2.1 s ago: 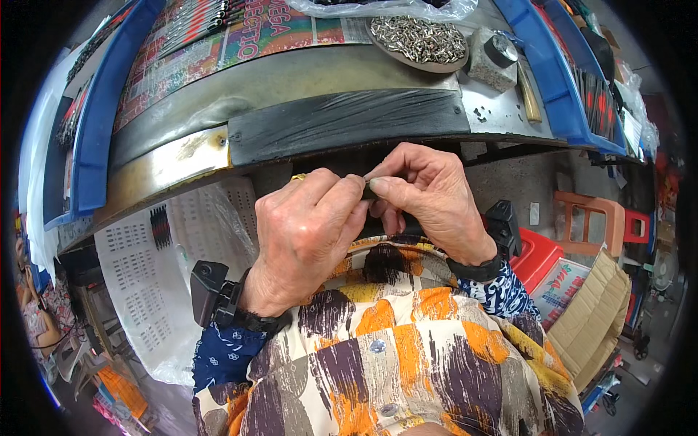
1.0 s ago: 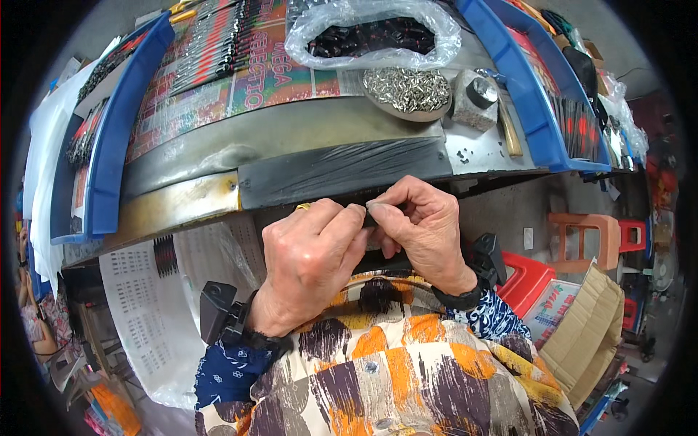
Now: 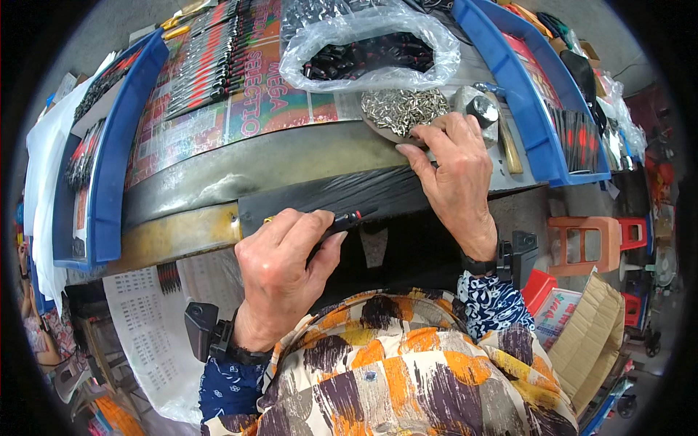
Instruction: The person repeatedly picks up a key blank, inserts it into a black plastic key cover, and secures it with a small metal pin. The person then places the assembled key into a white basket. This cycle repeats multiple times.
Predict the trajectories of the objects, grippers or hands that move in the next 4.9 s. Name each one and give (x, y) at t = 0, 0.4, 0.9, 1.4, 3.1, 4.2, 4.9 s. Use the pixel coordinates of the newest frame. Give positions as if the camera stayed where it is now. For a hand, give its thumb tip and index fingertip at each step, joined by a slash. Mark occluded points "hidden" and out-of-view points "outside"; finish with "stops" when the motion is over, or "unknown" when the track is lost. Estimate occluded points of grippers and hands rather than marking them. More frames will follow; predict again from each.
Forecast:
assembled black and red tool with black cap: (342, 223) (341, 227) (343, 230) (344, 235) (361, 232) (368, 240) (369, 243)
left hand: (332, 236)/(328, 220) (333, 241)/(327, 225) (335, 244)/(326, 230) (337, 246)/(331, 231) (351, 248)/(345, 237) (352, 254)/(354, 240) (358, 254)/(358, 242)
right hand: (407, 149)/(418, 134) (404, 144)/(418, 131) (413, 142)/(416, 136) (420, 144)/(422, 136) (378, 236)/(380, 215) (382, 230)/(382, 231) (371, 232)/(369, 233)

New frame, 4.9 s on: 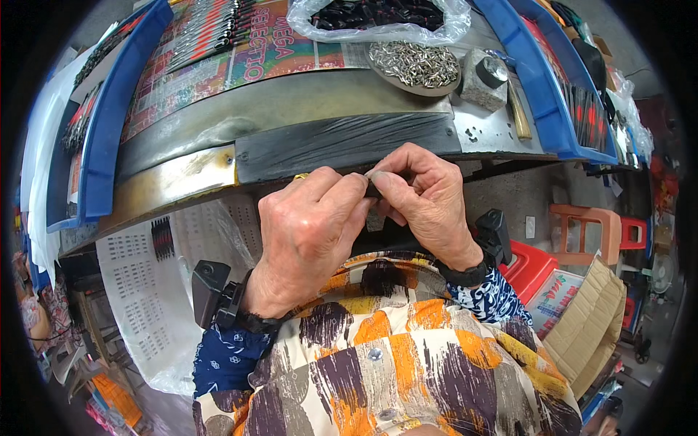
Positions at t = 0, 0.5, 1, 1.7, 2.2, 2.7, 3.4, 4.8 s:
assembled black and red tool with black cap: (372, 190) (370, 189) (368, 191) (371, 182) (370, 189) (300, 129) (188, 18) outside
left hand: (360, 202)/(361, 188) (350, 201)/(355, 184) (359, 205)/(360, 189) (355, 201)/(356, 184) (351, 202)/(356, 185) (284, 143)/(275, 124) (180, 28)/(180, 16) outside
right hand: (375, 178)/(372, 180) (381, 175)/(373, 178) (377, 177)/(371, 181) (383, 170)/(371, 173) (375, 175)/(372, 179) (407, 160)/(400, 139) (419, 138)/(413, 129) (415, 164)/(418, 153)

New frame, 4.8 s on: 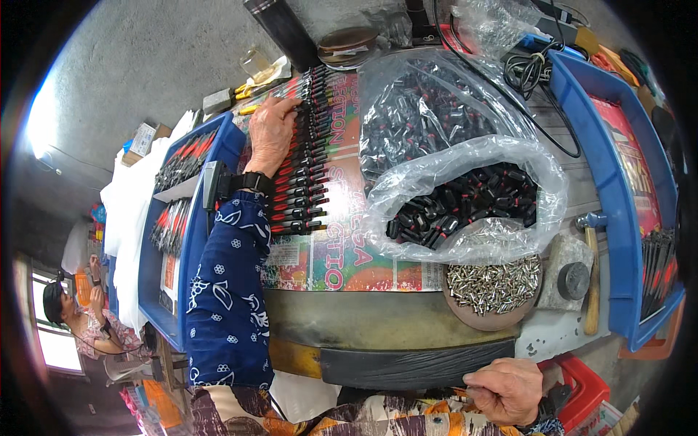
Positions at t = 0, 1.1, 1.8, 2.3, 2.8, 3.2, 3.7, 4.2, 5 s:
right hand: (465, 383)/(470, 375) (471, 355)/(475, 348) (469, 342)/(474, 331) (479, 336)/(483, 328) (481, 339)/(483, 332) (471, 346)/(474, 342) (471, 351)/(474, 345) (477, 360)/(480, 353) (462, 379)/(464, 371)

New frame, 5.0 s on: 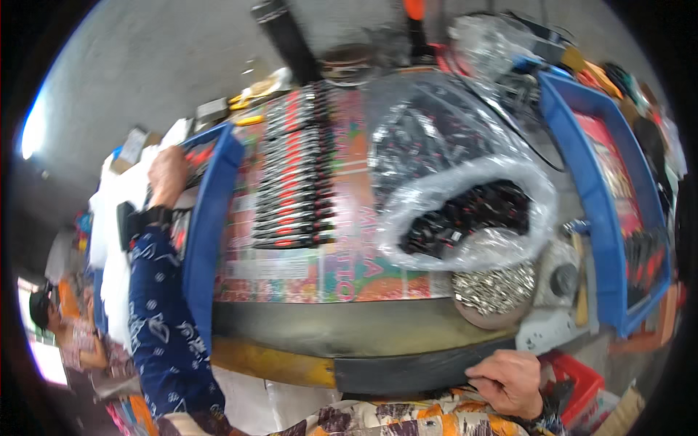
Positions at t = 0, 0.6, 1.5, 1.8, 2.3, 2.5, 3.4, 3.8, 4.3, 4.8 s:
grey metal blank with red grip and screw: hidden (166, 171) (271, 335) (318, 354) (322, 382) (329, 389) (419, 423) (429, 417) (437, 411) (437, 414)
pointed grey metal blank with red grip: hidden hidden hidden hidden (638, 262) (655, 258) (450, 415) stops
left hand: (182, 162)/(177, 162) (158, 177)/(168, 175) (256, 341)/(274, 323) (309, 356)/(322, 349) (319, 381)/(322, 375) (326, 392)/(331, 379) (422, 421)/(425, 404) (428, 420)/(433, 404) (435, 419)/(436, 405) (434, 421)/(442, 406)
right hand: (470, 377)/(471, 370) (496, 366)/(503, 354) (644, 240)/(649, 220) (638, 234)/(647, 217) (636, 252)/(644, 250) (653, 263)/(657, 260) (433, 427)/(438, 387) (423, 430)/(436, 384) (425, 423)/(440, 384) (425, 428)/(441, 388)

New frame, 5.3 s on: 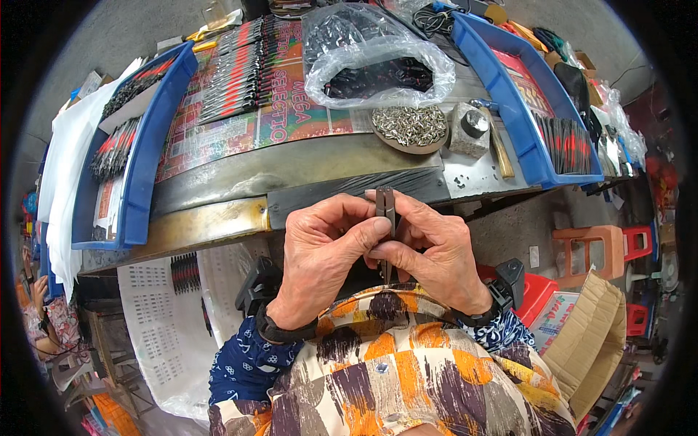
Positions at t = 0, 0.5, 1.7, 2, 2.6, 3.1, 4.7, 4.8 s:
grey metal blank with red grip and screw: (380, 216) (383, 182) (364, 75) (356, 108) (349, 116) (355, 125) (343, 113) (340, 118)
pointed grey metal blank with red grip: (389, 226) (393, 195) (375, 77) (367, 107) (359, 116) (364, 124) (353, 111) (349, 117)
left hand: (380, 222)/(385, 213) (386, 183)/(388, 179) (369, 43)/(372, 43) (360, 81)/(363, 77) (357, 89)/(356, 93) (361, 101)/(360, 98) (348, 88)/(348, 84) (344, 93)/(345, 87)
right hand: (374, 249)/(376, 188) (376, 220)/(375, 155) (348, 90)/(345, 31) (346, 112)/(340, 64) (342, 122)/(335, 74) (342, 135)/(341, 80) (330, 122)/(331, 73) (328, 122)/(326, 80)

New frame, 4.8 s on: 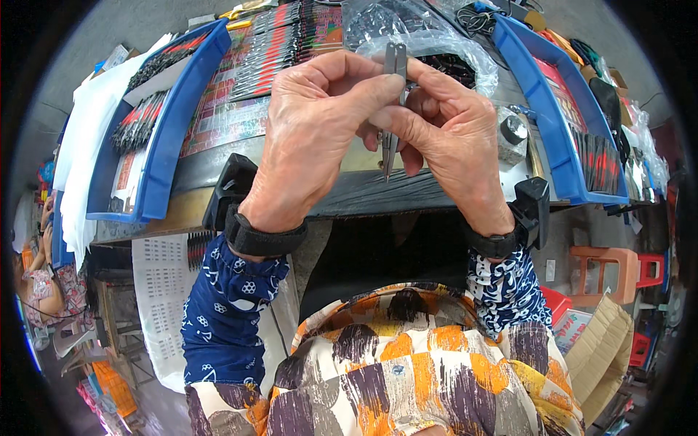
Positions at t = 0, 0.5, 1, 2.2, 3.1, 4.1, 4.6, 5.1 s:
grey metal blank with red grip and screw: (387, 108) (383, 114) (387, 202) (379, 174) (373, 185) (397, 228) (399, 246) (396, 257)
pointed grey metal blank with red grip: (397, 108) (392, 114) (395, 205) (383, 180) (377, 190) (400, 231) (402, 250) (399, 261)
black plastic cover: hidden hidden hidden hidden (458, 86) (433, 213) (417, 240) (412, 253)
left hand: (394, 83)/(394, 77) (388, 89)/(388, 85) (405, 178)/(401, 178) (387, 181)/(386, 164) (381, 196)/(378, 177) (401, 236)/(406, 216) (399, 255)/(403, 237) (394, 266)/(398, 250)
right hand: (376, 110)/(374, 66) (370, 118)/(366, 75) (414, 156)/(404, 136) (464, 82)/(462, 75) (467, 93)/(463, 82) (442, 219)/(432, 199) (424, 243)/(415, 231) (412, 262)/(411, 241)

